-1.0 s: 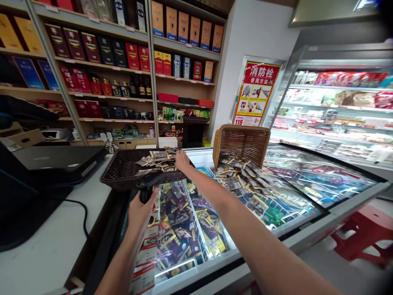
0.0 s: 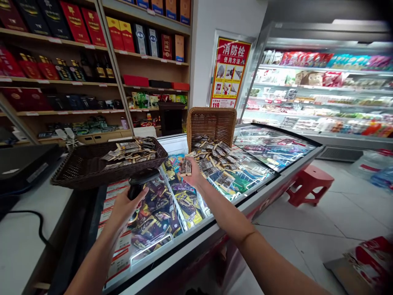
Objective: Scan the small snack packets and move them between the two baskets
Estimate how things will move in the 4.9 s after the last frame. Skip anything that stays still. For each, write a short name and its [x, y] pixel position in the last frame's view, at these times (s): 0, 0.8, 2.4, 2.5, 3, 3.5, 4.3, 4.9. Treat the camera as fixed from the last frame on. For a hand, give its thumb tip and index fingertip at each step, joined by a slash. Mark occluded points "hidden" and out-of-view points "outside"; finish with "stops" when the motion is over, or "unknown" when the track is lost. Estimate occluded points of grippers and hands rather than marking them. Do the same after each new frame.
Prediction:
black handheld barcode scanner: [141, 182] [152, 183] hidden [134, 177] [135, 181] [141, 180] [150, 179] [163, 183]
small gold-edged snack packet: hidden hidden hidden hidden [140, 144] [174, 150] [179, 173] [189, 163]
left hand: [153, 189]/[140, 197] [164, 194]/[152, 198] unknown
right hand: [183, 153]/[183, 160] [189, 155]/[185, 155] [200, 136]/[204, 130] [185, 139]/[186, 133] [143, 150]/[141, 152] [178, 144]/[184, 148] [181, 174]/[183, 169] [192, 153]/[192, 159]

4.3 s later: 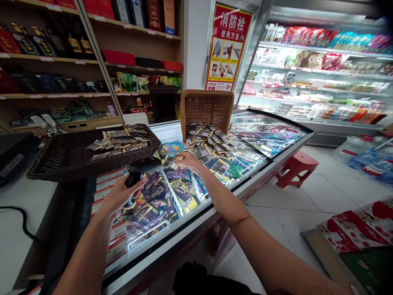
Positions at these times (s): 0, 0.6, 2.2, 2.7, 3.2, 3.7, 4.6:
black handheld barcode scanner: [141, 170] [155, 173] [136, 170] [114, 172] [128, 171] [145, 170] [146, 168]
small gold-edged snack packet: [173, 162] [182, 152] hidden hidden hidden hidden hidden
small gold-edged snack packet: hidden hidden hidden [134, 135] [148, 125] [174, 151] [182, 154]
left hand: [153, 180]/[141, 185] [163, 187]/[149, 189] [144, 180]/[133, 188] [124, 176]/[117, 184] unknown
right hand: [175, 163]/[176, 158] [186, 142]/[186, 147] [204, 121]/[204, 121] [140, 144]/[138, 144] [157, 124]/[158, 128] [178, 143]/[182, 149] [181, 151]/[182, 143]

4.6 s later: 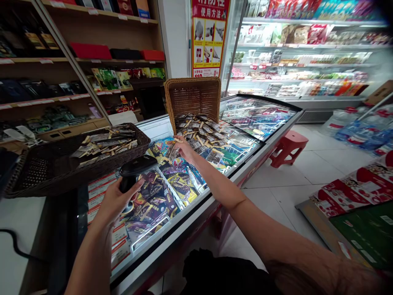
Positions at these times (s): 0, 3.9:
right hand: [172, 147]/[172, 138] [160, 156]/[163, 147]

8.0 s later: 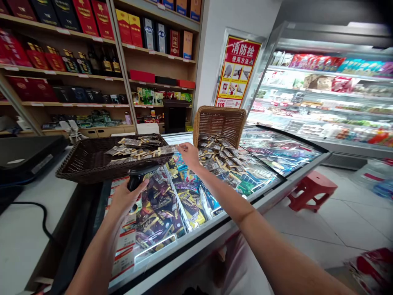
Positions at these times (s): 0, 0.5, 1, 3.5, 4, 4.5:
black handheld barcode scanner: hidden [150, 175] [154, 176] [115, 170] [122, 169] [128, 168]
small gold-edged snack packet: [168, 150] [179, 162] [182, 164] hidden hidden hidden
right hand: [175, 145]/[179, 150] [183, 159]/[188, 159] [186, 157]/[191, 160] [159, 148]/[156, 148] unknown

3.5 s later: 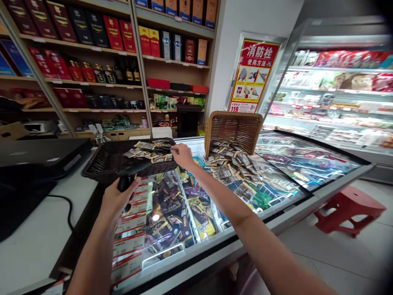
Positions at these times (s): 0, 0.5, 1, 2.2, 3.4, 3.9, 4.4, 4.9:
black handheld barcode scanner: [131, 172] [137, 172] [143, 171] [209, 198] [138, 188] [141, 181] [145, 173] [171, 172]
small gold-edged snack packet: hidden hidden [173, 151] [235, 183] hidden hidden hidden hidden
small gold-edged snack packet: hidden hidden hidden hidden hidden [165, 165] [175, 154] [194, 159]

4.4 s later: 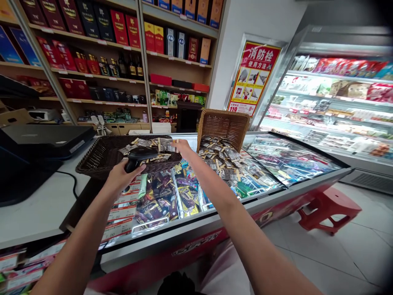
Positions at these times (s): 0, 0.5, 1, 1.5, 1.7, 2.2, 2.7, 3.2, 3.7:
black handheld barcode scanner: [139, 157] [161, 158] [163, 157] [140, 157] [129, 155] [126, 153] [145, 156] [160, 158] [169, 159]
small gold-edged snack packet: [167, 145] [184, 150] [200, 151] hidden hidden hidden hidden hidden hidden
small gold-edged snack packet: hidden hidden hidden hidden hidden [157, 144] [170, 143] [183, 150] [191, 149]
left hand: [150, 166]/[138, 169] [167, 167]/[156, 170] [172, 170]/[159, 170] [152, 165]/[140, 171] [141, 162]/[129, 168] [140, 160]/[128, 167] [157, 164]/[144, 168] [172, 166]/[159, 168] [179, 168]/[168, 167]
right hand: [166, 141]/[170, 144] [183, 141]/[188, 145] [202, 145]/[202, 147] [193, 152]/[195, 150] [174, 145]/[174, 147] [158, 142]/[157, 143] [170, 146]/[175, 145] [189, 145]/[189, 146] [194, 140]/[196, 145]

